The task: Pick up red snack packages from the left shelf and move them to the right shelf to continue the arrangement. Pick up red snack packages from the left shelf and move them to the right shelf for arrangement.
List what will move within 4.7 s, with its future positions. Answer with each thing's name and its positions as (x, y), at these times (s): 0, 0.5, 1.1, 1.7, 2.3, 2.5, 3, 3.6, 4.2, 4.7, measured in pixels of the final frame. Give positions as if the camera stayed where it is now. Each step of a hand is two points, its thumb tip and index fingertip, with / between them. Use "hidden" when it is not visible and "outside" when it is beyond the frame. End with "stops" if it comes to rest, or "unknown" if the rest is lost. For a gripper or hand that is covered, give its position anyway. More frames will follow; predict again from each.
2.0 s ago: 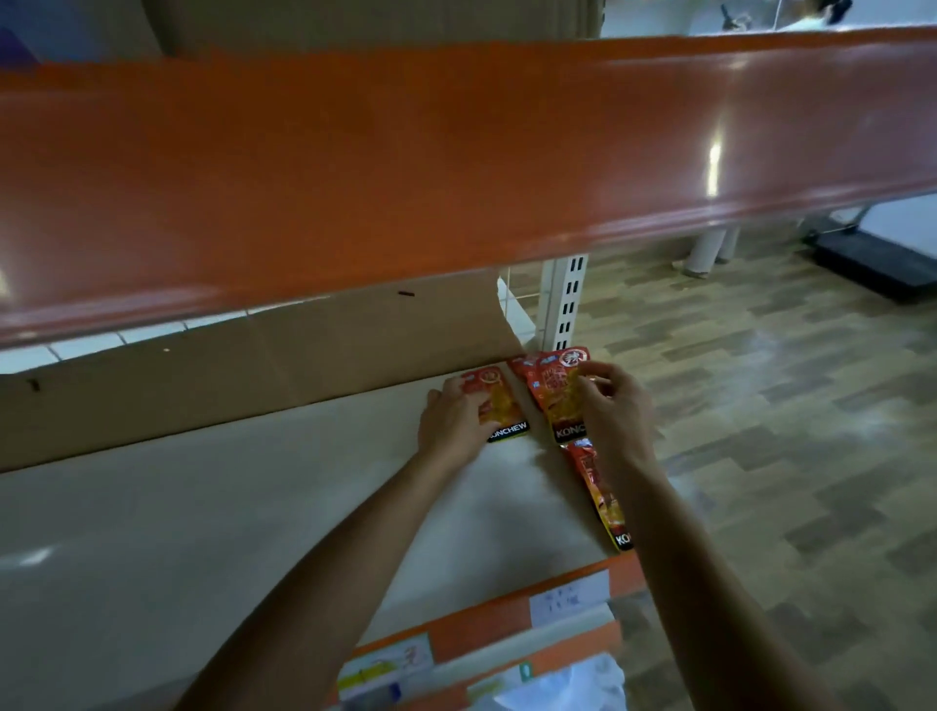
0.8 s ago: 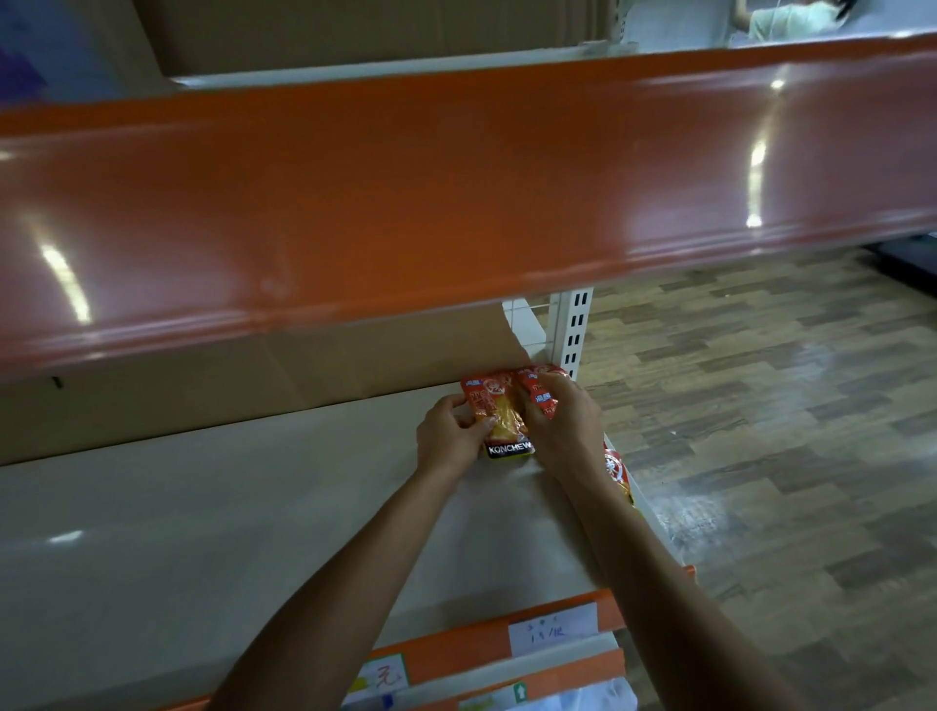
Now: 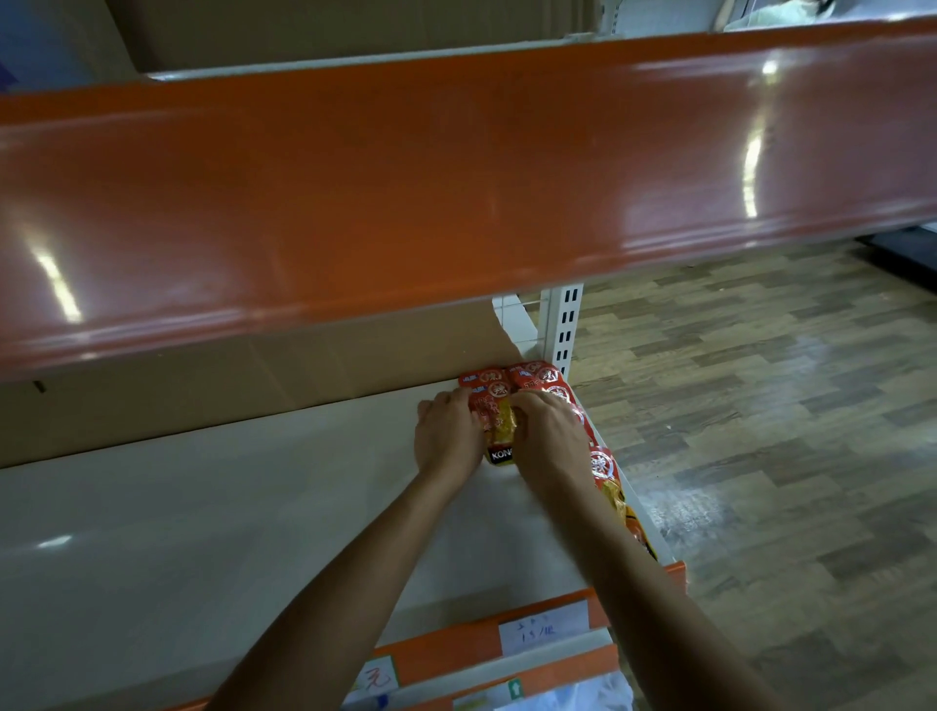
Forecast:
red snack packet: (498, 424) (495, 403) stops
left hand: (473, 407)/(469, 395) (470, 403)/(471, 388) (450, 437)/(446, 403) (82, 570)/(91, 525) outside outside outside outside outside outside
right hand: (522, 419)/(509, 392) (476, 446)/(473, 408) (478, 446)/(474, 412) (96, 600)/(108, 539) outside outside outside outside outside outside

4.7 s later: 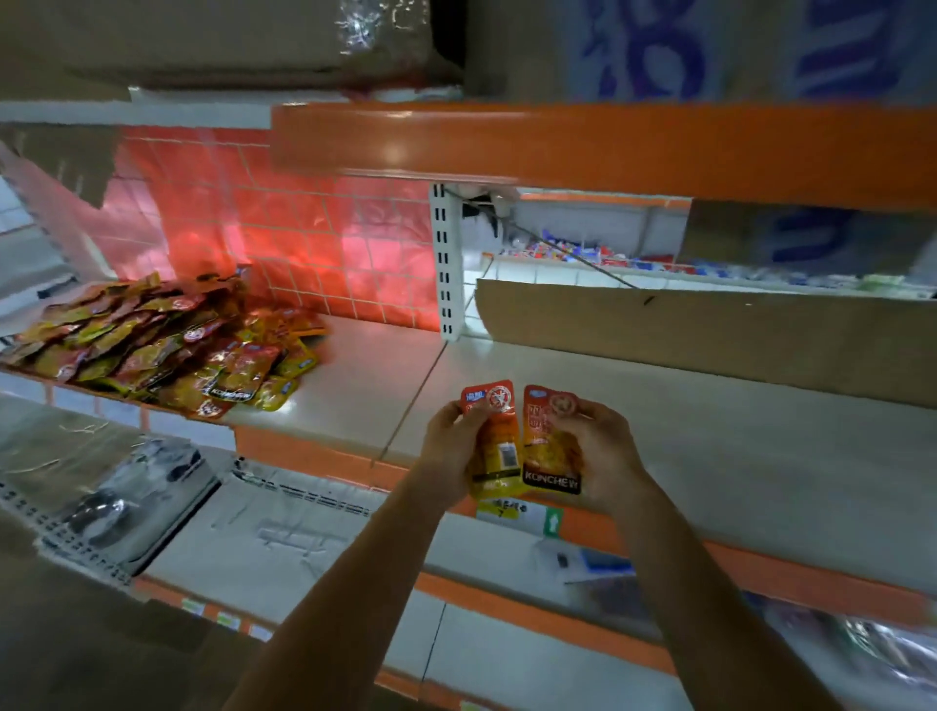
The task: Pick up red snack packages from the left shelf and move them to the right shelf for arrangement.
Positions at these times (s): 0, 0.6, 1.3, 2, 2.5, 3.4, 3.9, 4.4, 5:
red snack packet: (493, 437) (769, 456) outside outside outside outside outside outside hidden
red snack packet: (552, 438) (826, 456) outside outside outside outside outside outside hidden
left hand: (496, 410)/(493, 410) (834, 431)/(824, 443) outside outside outside outside outside (926, 454)/(893, 436) (573, 461)/(551, 436)
right hand: (542, 419)/(551, 404) (839, 456)/(822, 426) outside outside outside outside outside outside (600, 475)/(588, 443)

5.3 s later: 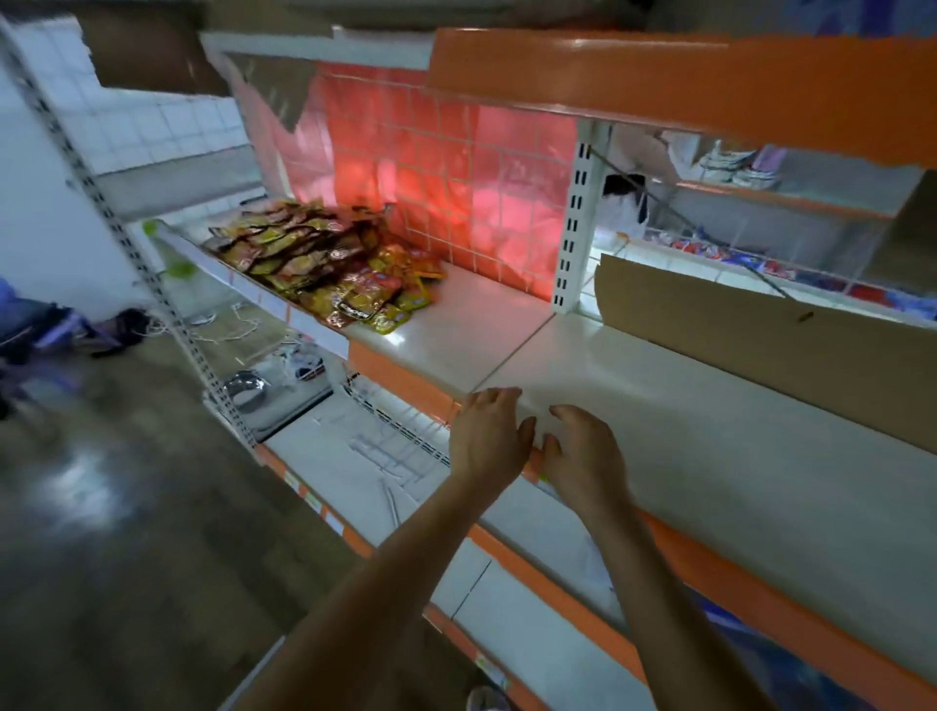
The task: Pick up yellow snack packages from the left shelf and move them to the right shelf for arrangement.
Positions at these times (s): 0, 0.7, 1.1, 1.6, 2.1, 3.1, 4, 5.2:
red snack packet: (369, 292) (369, 292) (376, 281) (352, 271) (319, 258) (322, 268) (487, 339) outside
red snack packet: hidden hidden hidden hidden hidden (375, 244) (508, 345) outside
left hand: (529, 411)/(515, 381) (389, 304)/(375, 285) (383, 294)/(366, 280) (364, 292)/(336, 267) (326, 265)/(310, 270) (327, 278)/(308, 274) (498, 335)/(491, 330) outside
right hand: (548, 435)/(553, 409) (415, 306)/(414, 302) (411, 292)/(428, 288) (398, 282)/(414, 278) (369, 272)/(379, 263) (370, 274)/(385, 262) (541, 341)/(542, 326) outside

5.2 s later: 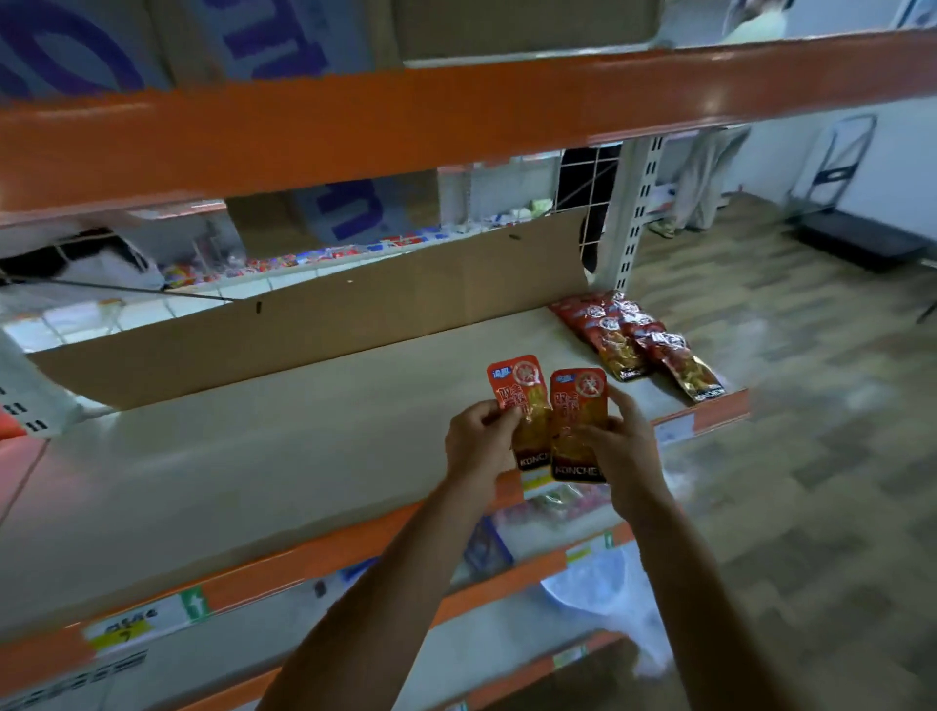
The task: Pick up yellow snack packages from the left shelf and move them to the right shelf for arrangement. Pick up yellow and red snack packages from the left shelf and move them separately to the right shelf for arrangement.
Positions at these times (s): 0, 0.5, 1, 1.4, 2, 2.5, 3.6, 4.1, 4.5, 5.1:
red snack packet: (523, 410) (584, 383) (622, 368) (614, 354) (613, 338) (613, 338) (613, 338) hidden hidden hidden
red snack packet: (578, 424) (642, 372) (682, 338) (670, 351) (654, 371) (658, 371) (656, 373) hidden hidden hidden
left hand: (520, 407)/(521, 412) (565, 372)/(562, 374) (605, 355)/(600, 360) (607, 352)/(604, 356) (606, 350)/(594, 351) (618, 352)/(598, 352) (509, 390)/(500, 381) (210, 555)/(208, 539) outside outside
right hand: (572, 432)/(591, 384) (643, 365)/(655, 351) (687, 332)/(680, 320) (661, 348)/(653, 341) (652, 358)/(642, 341) (659, 359)/(649, 341) (534, 392)/(518, 376) (264, 534)/(245, 519) (18, 621)/outside outside

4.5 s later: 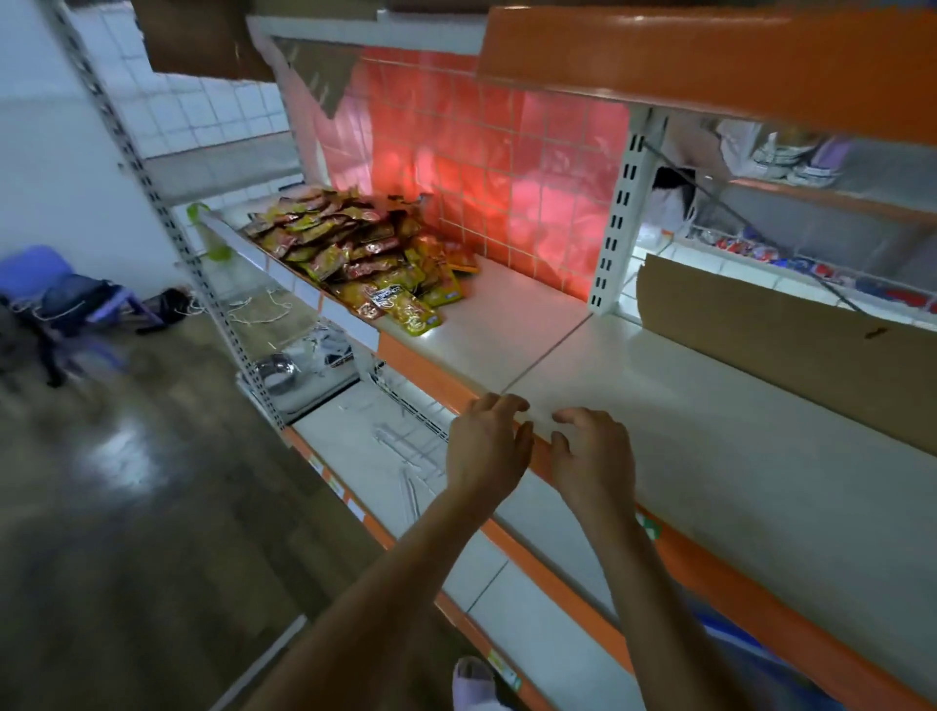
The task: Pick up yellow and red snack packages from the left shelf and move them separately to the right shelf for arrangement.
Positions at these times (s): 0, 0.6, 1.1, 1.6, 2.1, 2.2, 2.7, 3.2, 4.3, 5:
yellow snack packet: (411, 312) (411, 312) (423, 324) (473, 333) (553, 329) (578, 337) (668, 371) (670, 363) (674, 342) (673, 341)
yellow snack packet: (441, 290) (441, 290) (439, 292) (497, 282) (608, 347) (634, 365) (714, 409) (687, 394) (656, 377) (654, 371)
left hand: (527, 420)/(524, 401) (412, 325)/(427, 294) (408, 318)/(428, 304) (457, 349)/(466, 315) (556, 327)/(551, 316) (582, 332)/(580, 322) (665, 377)/(678, 355) (673, 369)/(681, 355) (652, 354)/(655, 344) (652, 348)/(650, 340)
right hand: (561, 433)/(557, 412) (458, 312)/(460, 303) (440, 287)/(457, 278) (486, 301)/(501, 297) (631, 330)/(647, 328) (663, 347)/(685, 341) (719, 398)/(766, 389) (699, 384)/(717, 368) (666, 365)/(682, 368) (661, 356)/(682, 363)

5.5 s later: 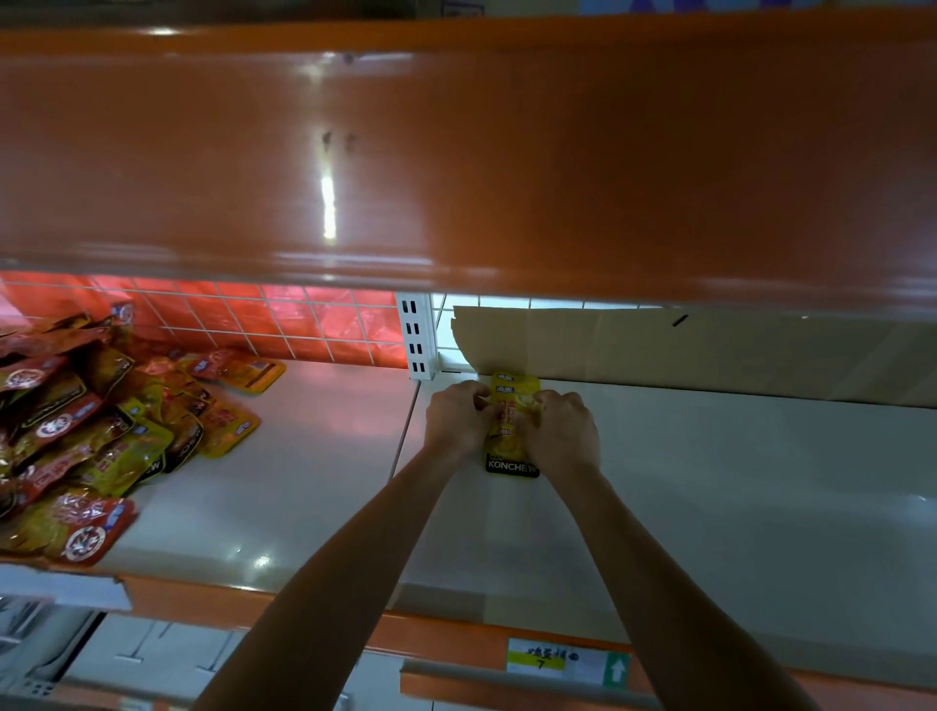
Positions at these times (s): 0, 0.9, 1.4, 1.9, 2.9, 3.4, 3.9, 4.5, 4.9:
yellow snack packet: (512, 428) (493, 421) stops
yellow snack packet: (225, 425) (225, 425) (204, 405) (221, 414) (291, 413) (296, 413) (278, 408) (445, 435) (515, 449)
red snack packet: (239, 371) (239, 371) (225, 368) (271, 383) (334, 387) (343, 375) (347, 385) (511, 430) (613, 461)
left hand: (500, 400)/(488, 390) (249, 419)/(247, 397) (240, 453)/(229, 451) (245, 425)/(255, 433) (287, 428)/(282, 408) (299, 438)/(287, 421) (245, 398)/(234, 391) (432, 432)/(429, 412) (508, 432)/(494, 422)
right hand: (520, 408)/(538, 396) (277, 426)/(284, 401) (235, 395)/(242, 380) (280, 384)/(317, 397) (325, 418)/(360, 393) (333, 412)/(358, 386) (350, 402)/(363, 399) (483, 457)/(504, 424) (605, 490)/(615, 456)

